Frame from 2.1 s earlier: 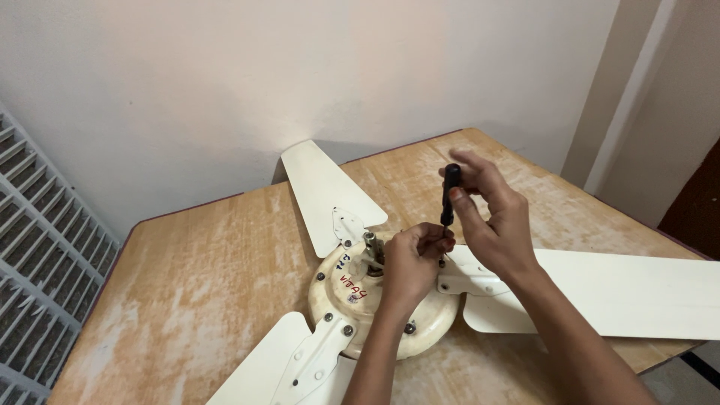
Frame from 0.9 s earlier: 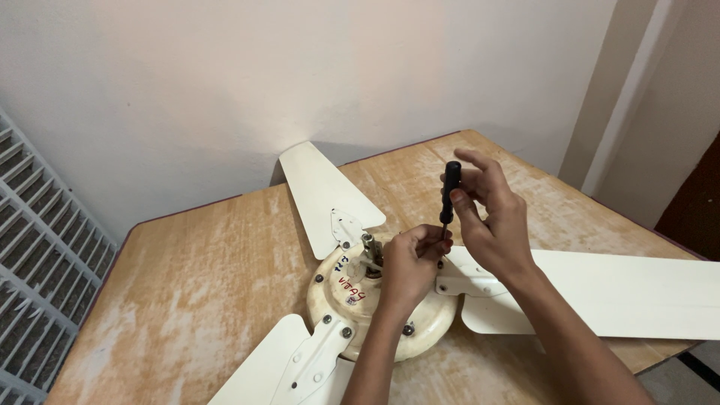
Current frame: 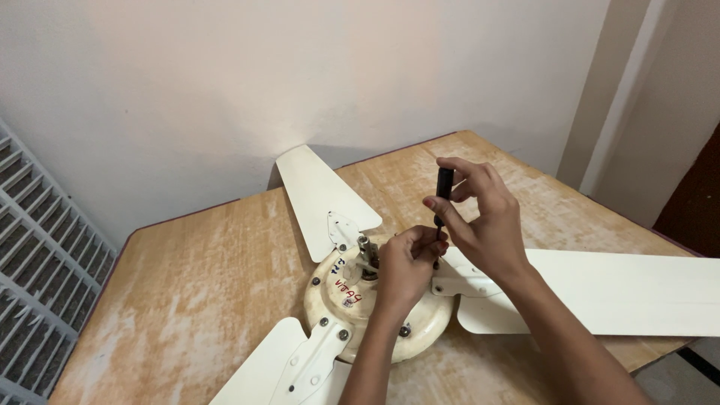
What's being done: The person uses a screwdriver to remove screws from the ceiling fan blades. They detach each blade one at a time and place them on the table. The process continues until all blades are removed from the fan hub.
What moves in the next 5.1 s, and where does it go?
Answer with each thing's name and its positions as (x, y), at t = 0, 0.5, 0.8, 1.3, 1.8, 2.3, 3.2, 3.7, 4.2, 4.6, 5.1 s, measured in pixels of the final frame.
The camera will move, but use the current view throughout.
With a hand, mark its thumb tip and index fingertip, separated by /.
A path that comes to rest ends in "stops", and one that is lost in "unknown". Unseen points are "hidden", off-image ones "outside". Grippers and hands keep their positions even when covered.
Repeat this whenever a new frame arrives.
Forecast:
black-handled screwdriver: (441, 210) (441, 209) (443, 209) (443, 210) (444, 211) (446, 208) (442, 209) (469, 193) (477, 235) (476, 245) (469, 254)
left hand: (440, 242)/(444, 238) (440, 243)/(442, 240) (443, 244)/(444, 241) (444, 245)/(443, 241) (442, 245)/(444, 243) (441, 247)/(443, 245) (440, 253)/(445, 244) (439, 268)/(445, 255) (429, 269)/(444, 257) (428, 277)/(432, 239) (426, 276)/(433, 242)
right hand: (429, 201)/(442, 162) (439, 193)/(445, 158) (446, 196)/(445, 156) (437, 196)/(447, 161) (437, 197)/(446, 163) (424, 205)/(453, 162) (440, 197)/(443, 185) (475, 173)/(478, 166) (449, 245)/(455, 242) (443, 277)/(451, 263) (443, 277)/(448, 267)

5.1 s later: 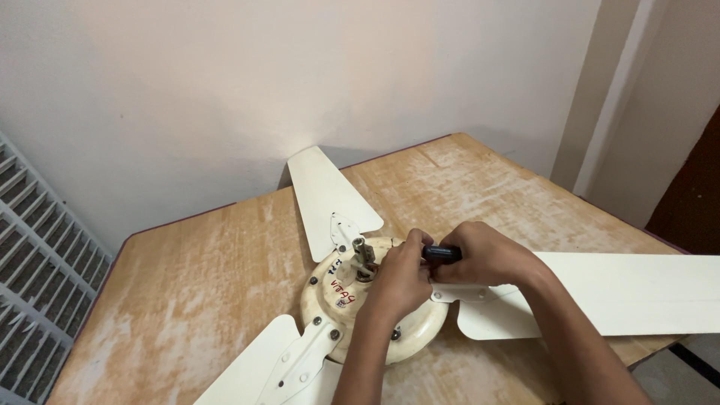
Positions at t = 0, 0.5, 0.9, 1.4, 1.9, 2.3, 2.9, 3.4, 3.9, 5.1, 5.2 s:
black-handled screwdriver: (464, 254) (463, 255) (468, 246) (481, 237) (491, 240) (502, 239) (617, 328) (540, 228) (498, 222) (503, 224) (504, 224)
white fan blade: (589, 295) (589, 295) (589, 295) (592, 294) (603, 301) (605, 296) (610, 294) (616, 245) (584, 259) (581, 254) (581, 253)
left hand: (422, 277)/(428, 244) (425, 275)/(429, 253) (440, 284)/(433, 257) (431, 283)/(439, 257) (435, 288)/(441, 266) (432, 287)/(449, 275) (435, 286)/(451, 275) (440, 256)/(438, 233) (453, 277)/(452, 268) (464, 281)/(462, 254) (465, 280)/(463, 252)
right hand: (438, 278)/(443, 267) (439, 276)/(451, 272) (441, 259)/(452, 268) (465, 248)/(467, 245) (467, 254)/(473, 246) (463, 243)/(479, 245) (589, 325)/(555, 295) (532, 215)/(519, 195) (490, 222)/(492, 226) (469, 228)/(494, 224) (471, 227)/(493, 225)

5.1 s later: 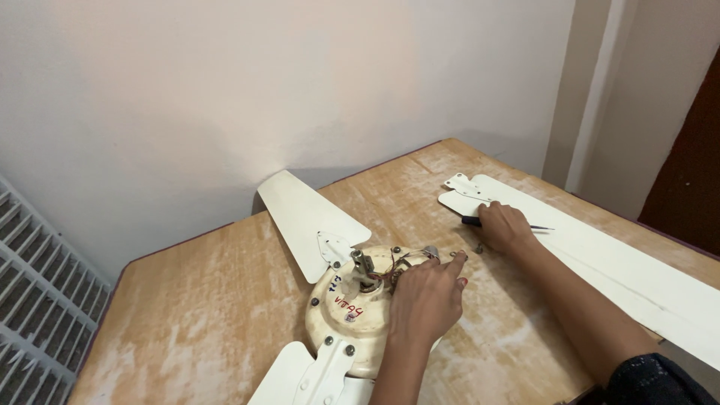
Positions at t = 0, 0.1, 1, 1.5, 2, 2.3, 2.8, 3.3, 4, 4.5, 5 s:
black-handled screwdriver: (497, 224) (498, 223) (506, 228) (504, 226) (473, 205) (451, 183) (409, 247) (407, 252) (414, 242) (382, 268) (336, 286)
white fan blade: (574, 250) (574, 249) (589, 251) (524, 233) stops
left hand: (463, 282)/(460, 256) (465, 282)/(461, 254) (480, 294)/(461, 251) (483, 295)/(457, 241) (457, 273)/(445, 255) (423, 250)/(420, 246) (398, 261)/(385, 248) (394, 303)/(378, 262) (368, 382)/(343, 313) (357, 367)/(339, 324) (346, 365)/(340, 335)
right hand: (465, 229)/(489, 224) (466, 228)/(488, 225) (489, 226)/(494, 226) (494, 227)/(494, 225) (457, 177)/(454, 187) (442, 169)/(428, 165) (396, 249)/(394, 248) (393, 255)/(391, 248) (396, 247)/(397, 232) (374, 285)/(359, 277) (325, 298)/(321, 280)

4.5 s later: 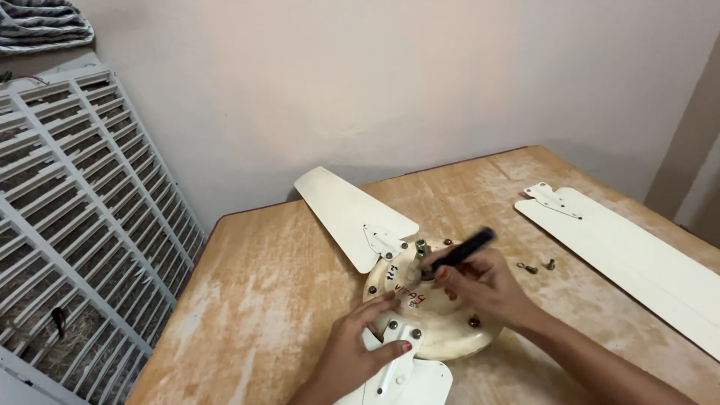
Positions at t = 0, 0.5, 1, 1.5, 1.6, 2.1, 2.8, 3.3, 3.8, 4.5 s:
black-handled screwdriver: (448, 260) (400, 268) (406, 273) (401, 275) (400, 275) (407, 272) (397, 278) (396, 279) (396, 276) (391, 280)
left hand: (409, 346)/(397, 304) (397, 344)/(395, 316) (385, 335)/(396, 314) (388, 333)/(396, 320) (388, 335)/(397, 322) (389, 321)/(402, 313) (401, 322)/(407, 316) stops
right hand: (438, 274)/(423, 265) (390, 276)/(387, 260) (396, 285)/(390, 260) (396, 289)/(386, 266) (391, 287)/(389, 273) (396, 282)/(405, 273) (394, 291)/(393, 284) (411, 295)/(388, 285) (390, 279)/(385, 259) (389, 283)/(383, 243)

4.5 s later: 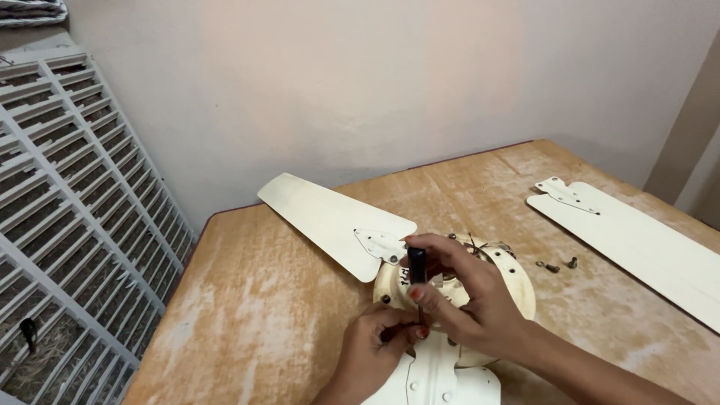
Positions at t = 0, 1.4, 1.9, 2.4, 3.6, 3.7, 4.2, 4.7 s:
right hand: (414, 289)/(408, 243) (431, 282)/(413, 242) (413, 288)/(409, 236) (424, 286)/(407, 241) (417, 292)/(409, 235) (427, 290)/(407, 237) (404, 288)/(404, 230) (430, 280)/(412, 243)

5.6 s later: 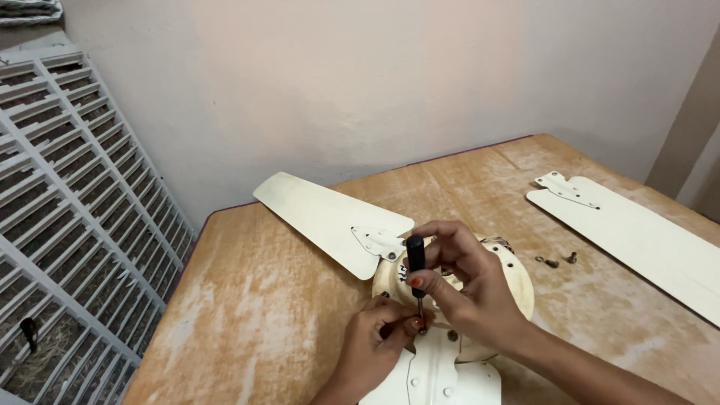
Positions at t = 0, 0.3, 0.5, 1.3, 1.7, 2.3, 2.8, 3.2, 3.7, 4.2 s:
right hand: (416, 280)/(414, 239) (425, 273)/(414, 245) (413, 280)/(406, 258) (416, 273)/(407, 235) (417, 280)/(410, 239) (410, 286)/(413, 257) (429, 275)/(428, 233) (418, 288)/(416, 251) (429, 272)/(423, 227) (415, 284)/(411, 237)

